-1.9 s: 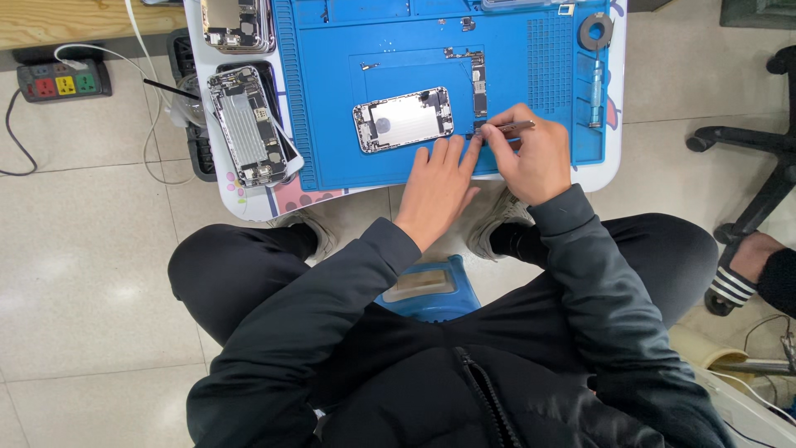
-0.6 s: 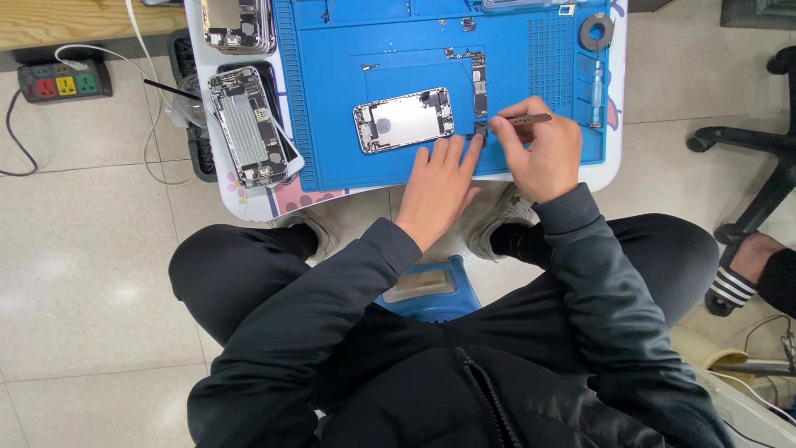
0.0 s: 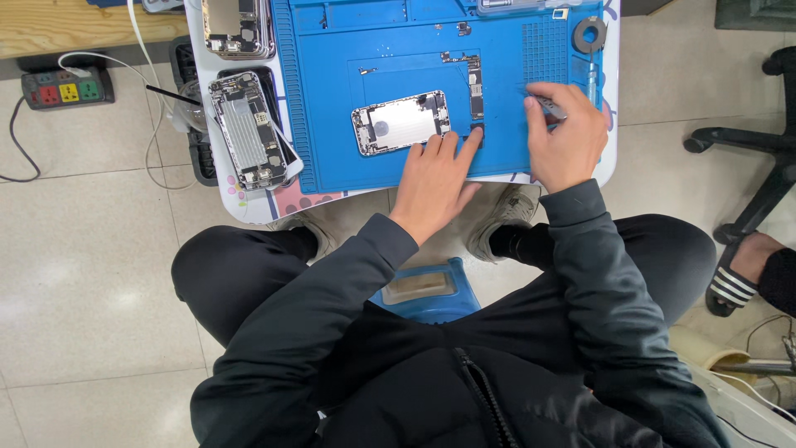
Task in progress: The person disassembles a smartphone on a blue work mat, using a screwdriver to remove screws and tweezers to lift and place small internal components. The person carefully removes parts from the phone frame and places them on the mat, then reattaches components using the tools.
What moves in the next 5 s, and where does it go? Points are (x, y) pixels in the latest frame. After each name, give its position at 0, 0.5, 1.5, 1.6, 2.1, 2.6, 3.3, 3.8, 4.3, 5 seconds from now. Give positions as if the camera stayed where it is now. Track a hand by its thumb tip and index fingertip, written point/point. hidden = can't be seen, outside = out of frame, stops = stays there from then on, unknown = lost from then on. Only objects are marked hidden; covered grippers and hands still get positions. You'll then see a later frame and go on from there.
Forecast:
open silver phone frame: (400, 123) (402, 122) (401, 129) (401, 131) (403, 135) (401, 138) (386, 153) stops
metal tweezers: (546, 106) (524, 104) (535, 105) (535, 104) (538, 71) (469, 93) (441, 116) (429, 126) stops
left hand: (477, 181)/(478, 129) (443, 146)/(428, 101) (437, 146)/(426, 109) (434, 149)/(423, 110) (425, 149)/(417, 111) (421, 152)/(414, 103) (406, 162)/(386, 117) stops
right hand: (530, 98)/(529, 90) (520, 108)/(516, 89) (528, 102)/(527, 85) (526, 100)/(527, 81) (526, 66)/(530, 66) (450, 89)/(454, 85) (427, 113)/(423, 106) (413, 121)/(411, 117) stops

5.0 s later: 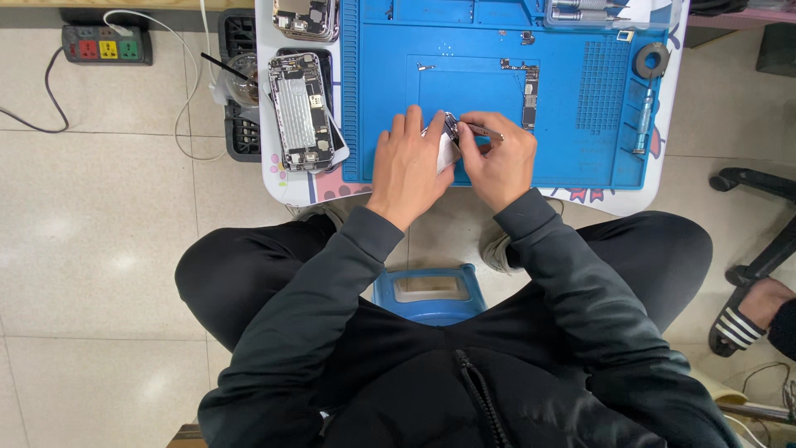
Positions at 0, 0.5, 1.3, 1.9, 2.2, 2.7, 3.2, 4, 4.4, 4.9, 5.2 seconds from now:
open silver phone frame: (433, 151) (433, 151) (432, 150) (432, 150) (432, 150) (432, 150) (426, 137) (438, 130) (436, 130) stops
metal tweezers: (478, 129) (477, 130) (484, 124) (480, 129) (479, 128) (510, 119) (585, 105) (579, 124) (579, 124) (579, 124) hidden
light blue precision screwdriver: (644, 118) (644, 118) (644, 118) (644, 118) (644, 118) (644, 118) (644, 118) (651, 113) (645, 115) (597, 60) (579, 71)
left hand: (447, 165)/(440, 116) (447, 166)/(440, 116) (448, 166)/(440, 116) (449, 165)/(439, 116) (448, 166)/(440, 117) (449, 169)/(439, 117) (438, 160)/(442, 114) (449, 149)/(469, 113) (457, 153)/(473, 116) (449, 155)/(466, 130) (448, 149)/(466, 127)
right hand: (466, 123)/(462, 119) (463, 123)/(461, 118) (471, 120)/(466, 115) (466, 122)/(463, 117) (465, 122)/(462, 119) (490, 108)/(488, 102) (591, 110)/(588, 90) (646, 113)/(649, 121) (637, 116)/(642, 122) (577, 56)/(581, 49) (563, 55)/(561, 67)

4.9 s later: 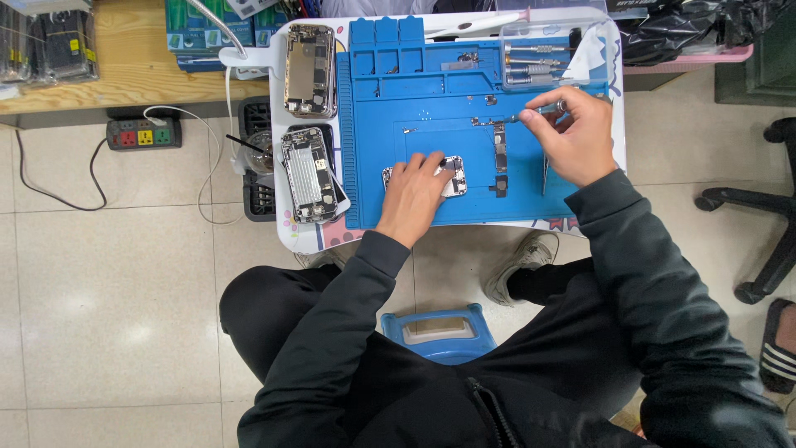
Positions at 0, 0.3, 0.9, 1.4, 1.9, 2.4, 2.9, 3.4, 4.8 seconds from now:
light blue precision screwdriver: (535, 113) (517, 123) (494, 134) (493, 133) (486, 135) (481, 137) (480, 138) (480, 137) (472, 142)
right hand: (526, 110)/(528, 105) (511, 111)/(512, 120) (484, 125)/(489, 131) (485, 128)/(491, 131) (479, 131)/(483, 133) (475, 134)/(480, 134) (473, 135)/(479, 134) (473, 136)/(478, 136) (473, 129)/(469, 126)

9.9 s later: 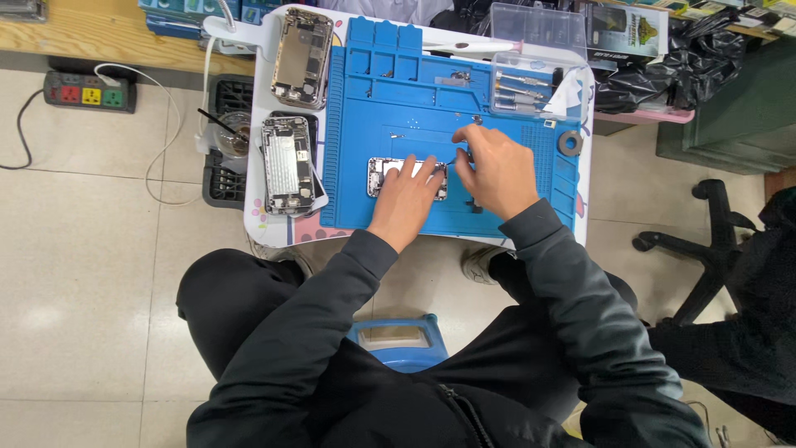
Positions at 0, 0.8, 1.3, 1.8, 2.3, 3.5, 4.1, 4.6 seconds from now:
light blue precision screwdriver: (464, 156) (461, 155) (464, 155) (465, 157) (467, 154) (479, 154) (504, 150) (505, 149)
left hand: (421, 194)/(437, 177) (420, 194)/(437, 177) (422, 195)/(438, 177) (420, 194)/(438, 177) (420, 195)/(437, 177) (419, 197)/(437, 178) (451, 163)/(453, 155) (456, 164)/(458, 157)
right hand: (461, 147)/(456, 141) (461, 145)/(460, 141) (458, 148)/(457, 141) (458, 149)/(458, 143) (459, 154)/(458, 142) (469, 151)/(474, 140) (494, 141)/(500, 132) (492, 139)/(500, 132)

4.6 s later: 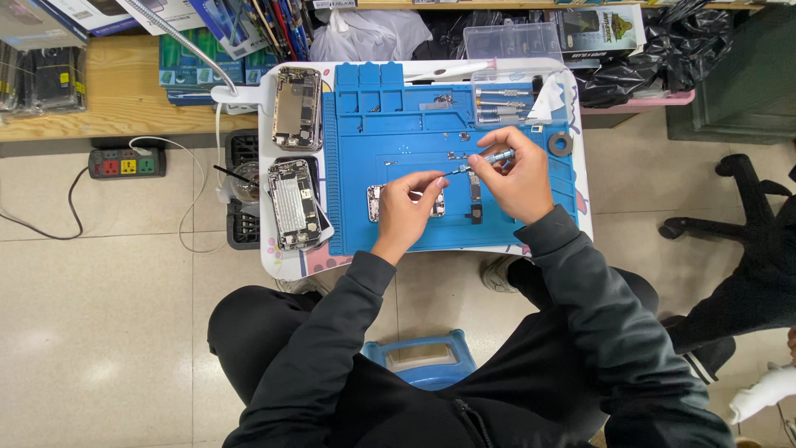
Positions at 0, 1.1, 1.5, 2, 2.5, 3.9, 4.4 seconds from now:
metal tweezers: hidden (517, 190) (517, 190) (517, 190) (524, 194) (536, 190) (535, 163)
light blue precision screwdriver: (486, 162) (539, 142) (573, 166) (568, 169) stops
left hand: (445, 181)/(447, 175) (445, 183)/(447, 179) (445, 187)/(448, 184) (444, 192)/(447, 189) (423, 220)/(425, 218) (413, 194)/(413, 189) (416, 190)/(417, 186)
right hand: (473, 154)/(480, 147) (528, 143)/(533, 132) (573, 170)/(580, 163) (569, 169)/(578, 161) (521, 183)/(530, 169) (536, 176)/(533, 172) (541, 163)/(553, 146)

